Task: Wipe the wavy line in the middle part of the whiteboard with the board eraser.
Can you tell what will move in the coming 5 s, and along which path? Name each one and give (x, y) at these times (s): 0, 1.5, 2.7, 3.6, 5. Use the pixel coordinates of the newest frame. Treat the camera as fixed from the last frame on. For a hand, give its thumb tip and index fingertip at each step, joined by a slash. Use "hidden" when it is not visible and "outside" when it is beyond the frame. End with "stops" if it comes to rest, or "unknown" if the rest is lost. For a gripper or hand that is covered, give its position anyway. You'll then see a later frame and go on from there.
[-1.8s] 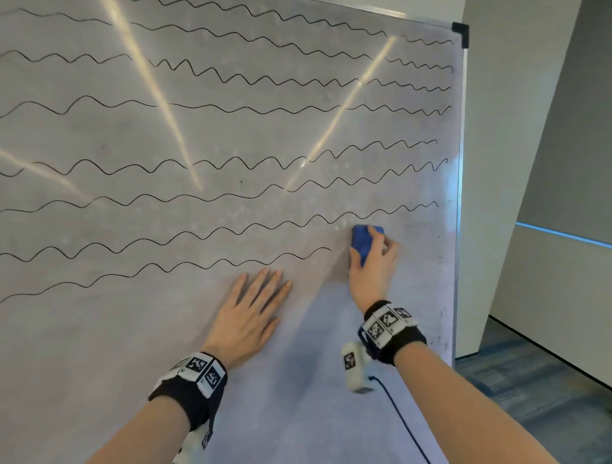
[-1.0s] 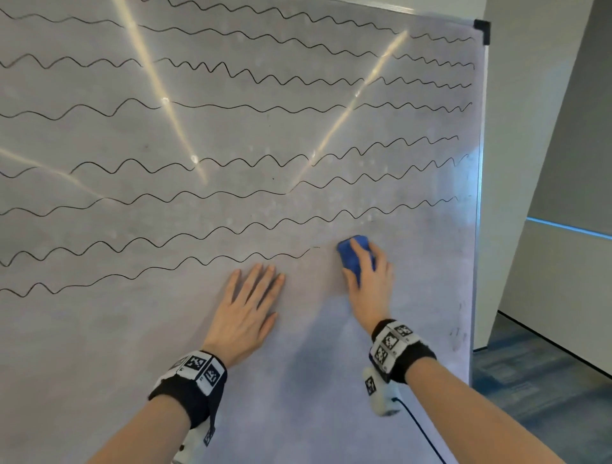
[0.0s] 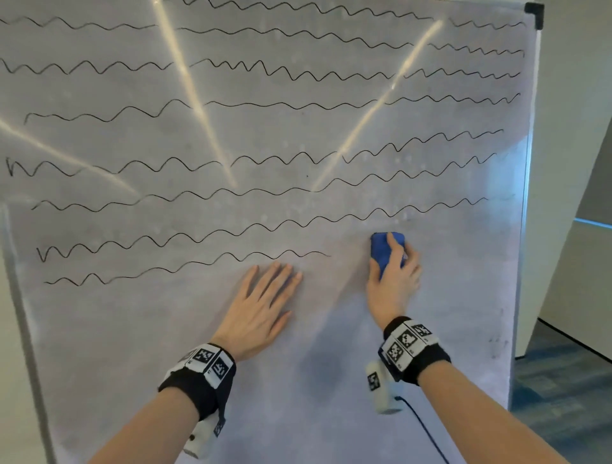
blue board eraser: (387, 253) (258, 262) (245, 267) (216, 270) (156, 299)
left hand: (288, 311)/(293, 275) (198, 319)/(209, 282) (153, 320)/(162, 279) (119, 315)/(128, 273) (127, 325)/(135, 281)
right hand: (374, 265)/(389, 237) (247, 281)/(251, 248) (240, 286)/(239, 255) (207, 287)/(211, 255) (163, 319)/(153, 284)

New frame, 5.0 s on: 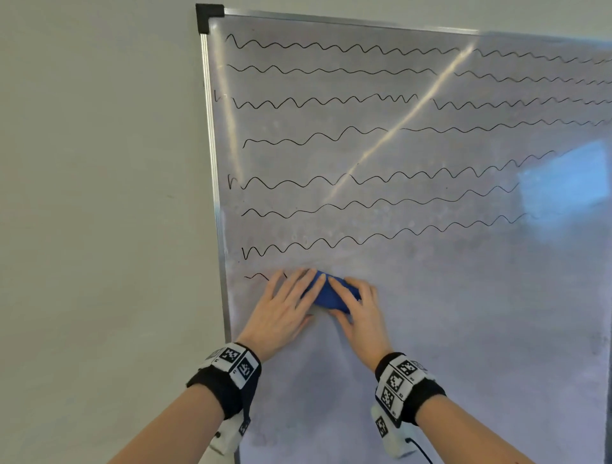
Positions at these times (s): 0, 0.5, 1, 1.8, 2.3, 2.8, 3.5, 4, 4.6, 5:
blue board eraser: (331, 292) (329, 289) (299, 286) (287, 296) (283, 284) (281, 278) (295, 250) (271, 249) (282, 250) (296, 261)
left hand: (304, 315)/(315, 276) (321, 293)/(348, 291) (280, 293)/(313, 279) (267, 306)/(302, 292) (259, 300)/(297, 278) (255, 282)/(295, 272) (278, 261)/(308, 244) (247, 260)/(283, 243) (262, 263)/(292, 241) (276, 271)/(309, 253)
right hand: (334, 310)/(333, 279) (357, 287)/(367, 255) (334, 289)/(344, 260) (338, 291)/(348, 262) (340, 290)/(349, 262) (329, 281)/(339, 254) (358, 282)/(366, 256) (358, 279)/(366, 253) (379, 282)/(387, 255) (372, 275)/(379, 248)

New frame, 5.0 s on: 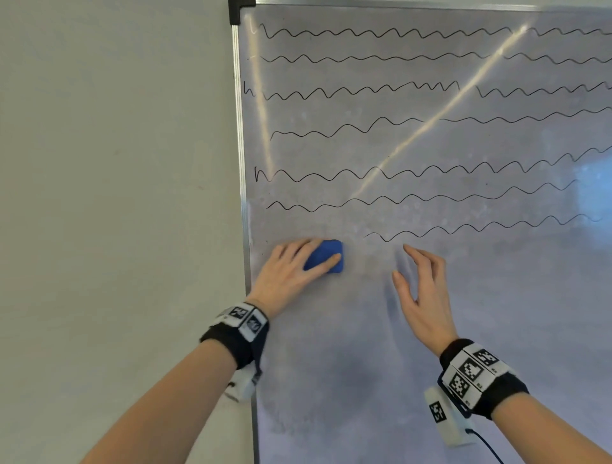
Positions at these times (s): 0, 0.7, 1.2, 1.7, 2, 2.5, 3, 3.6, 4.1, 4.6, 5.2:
blue board eraser: (319, 255) (317, 245) (360, 242) (407, 252) (397, 235) (383, 234) (405, 242) (425, 221) (439, 235) (466, 228) (484, 234)
left hand: (299, 265)/(333, 249) (295, 260)/(327, 235) (344, 255)/(373, 233) (387, 261)/(418, 246) (381, 254)/(408, 228) (361, 257)/(394, 226) (384, 255)/(418, 236) (404, 241)/(435, 214) (415, 254)/(448, 228) (446, 243)/(476, 218) (476, 251)/(495, 224)
right hand: (398, 275)/(407, 247) (431, 276)/(438, 248) (480, 272)/(487, 243) (492, 267)/(495, 239) (514, 273)/(512, 244) (523, 273)/(521, 243) (531, 276)/(533, 247) (526, 277)/(533, 252) (549, 274)/(555, 248) (574, 246)/(572, 220) outside

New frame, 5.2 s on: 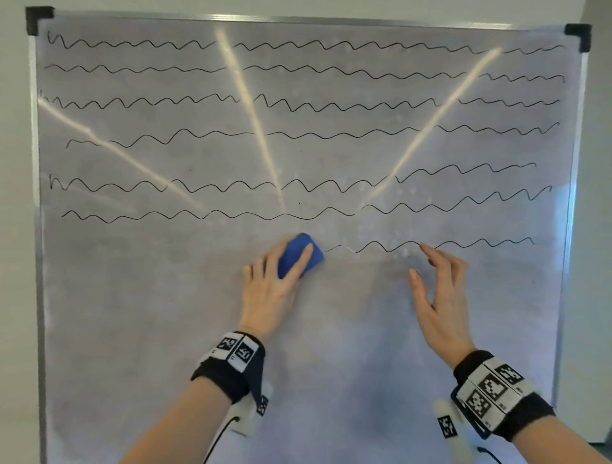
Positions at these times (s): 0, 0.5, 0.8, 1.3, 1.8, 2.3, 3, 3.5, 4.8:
blue board eraser: (298, 256) (318, 263) (325, 259) (257, 266) (326, 263) (389, 268) (374, 247) (364, 254) (360, 258)
left hand: (295, 275)/(305, 247) (296, 278)/(328, 256) (309, 280)/(332, 251) (242, 300)/(263, 257) (299, 292)/(335, 256) (360, 280)/(397, 261) (366, 264)/(381, 235) (356, 272)/(375, 244) (329, 271)/(325, 237)
right hand: (416, 274)/(423, 245) (408, 274)/(413, 246) (399, 283)/(407, 254) (388, 299)/(397, 267) (405, 299)/(415, 269) (447, 281)/(450, 251) (476, 272)/(478, 245) (482, 266)/(482, 239) (343, 270)/(357, 243)

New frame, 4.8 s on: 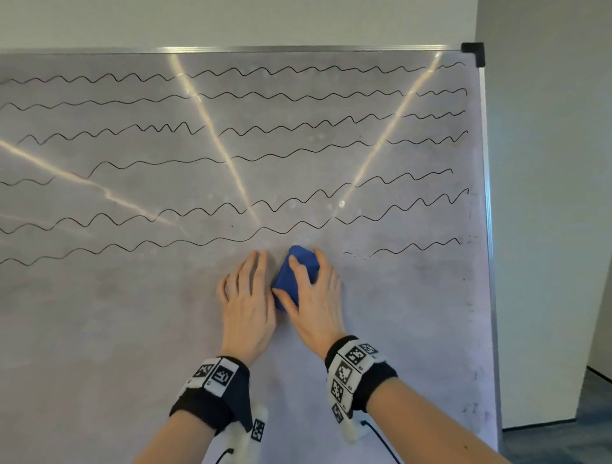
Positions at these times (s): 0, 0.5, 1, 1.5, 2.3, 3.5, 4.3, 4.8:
blue board eraser: (295, 276) (328, 277) (322, 272) (320, 263) (302, 277) (457, 260) (419, 267) (463, 249)
left hand: (266, 291)/(262, 257) (276, 291)/(272, 258) (298, 293)/(292, 259) (295, 279)/(290, 247) (255, 287)/(250, 254) (344, 283)/(336, 251) (389, 269)/(379, 237) (393, 270)/(385, 238)
right hand: (279, 289)/(293, 260) (313, 299)/(313, 272) (315, 289)/(311, 261) (325, 297)/(317, 258) (315, 309)/(296, 274) (445, 276)/(457, 249) (424, 295)/(421, 262) (458, 273)/(461, 244)

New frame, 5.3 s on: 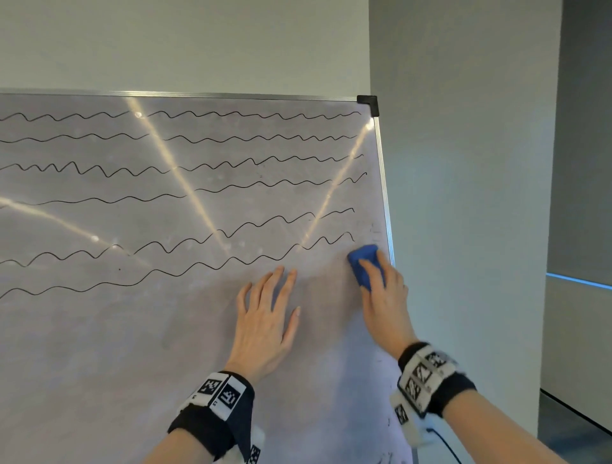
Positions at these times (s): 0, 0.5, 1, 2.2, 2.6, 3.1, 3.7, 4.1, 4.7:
blue board eraser: (367, 267) (368, 240) (331, 255) (319, 255) (304, 268) (266, 274) (183, 280) (200, 277) (147, 296)
left hand: (295, 308)/(290, 273) (274, 304)/(269, 270) (260, 305)/(255, 270) (195, 309)/(197, 272) (167, 309)/(172, 272) (144, 311)/(152, 274) (125, 300)/(132, 262) (112, 303)/(119, 266) (101, 299)/(102, 262)
right hand: (366, 292)/(363, 262) (363, 261)/(364, 234) (323, 279)/(327, 248) (309, 274)/(317, 247) (292, 287)/(302, 258) (253, 294)/(264, 265) (177, 307)/(178, 273) (190, 303)/(193, 269) (156, 330)/(136, 292)

